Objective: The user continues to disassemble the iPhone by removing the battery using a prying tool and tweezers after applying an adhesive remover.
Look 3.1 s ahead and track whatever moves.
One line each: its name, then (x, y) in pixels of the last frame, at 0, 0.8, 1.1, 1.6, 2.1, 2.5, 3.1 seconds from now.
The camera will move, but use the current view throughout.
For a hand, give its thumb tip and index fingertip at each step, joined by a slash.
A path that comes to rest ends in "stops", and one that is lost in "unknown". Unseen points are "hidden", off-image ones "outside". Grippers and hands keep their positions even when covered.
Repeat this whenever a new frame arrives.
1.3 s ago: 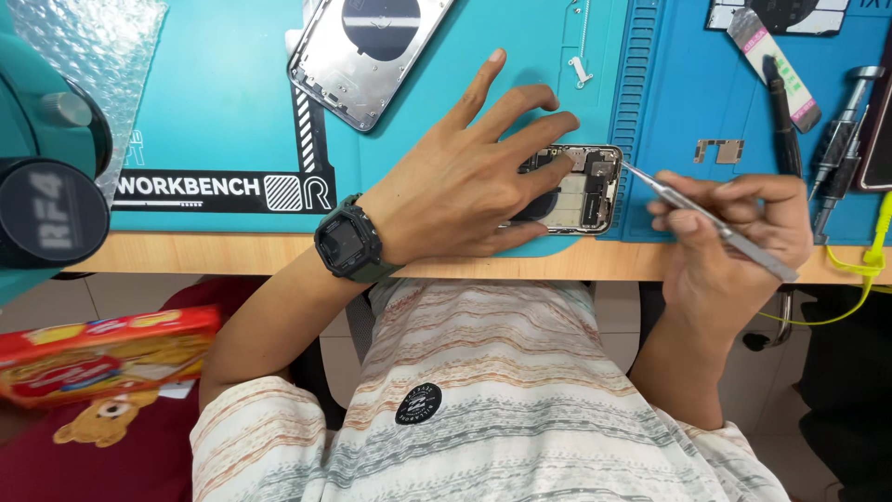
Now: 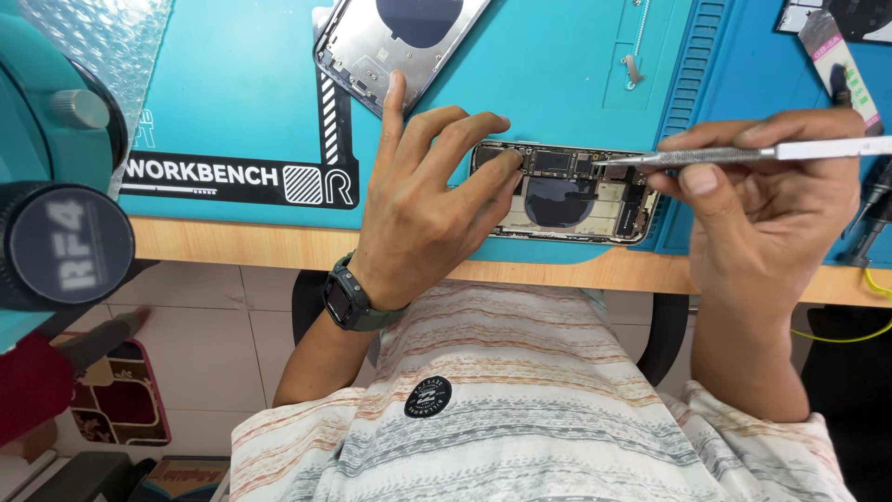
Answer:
silver metal tweezers: (746, 153) (733, 154) (586, 262) (572, 261) (566, 261) stops
right hand: (697, 168)/(757, 151) (643, 169)/(695, 156) (566, 254)/(571, 250) (548, 250)/(549, 249) (547, 253)/(541, 250) stops

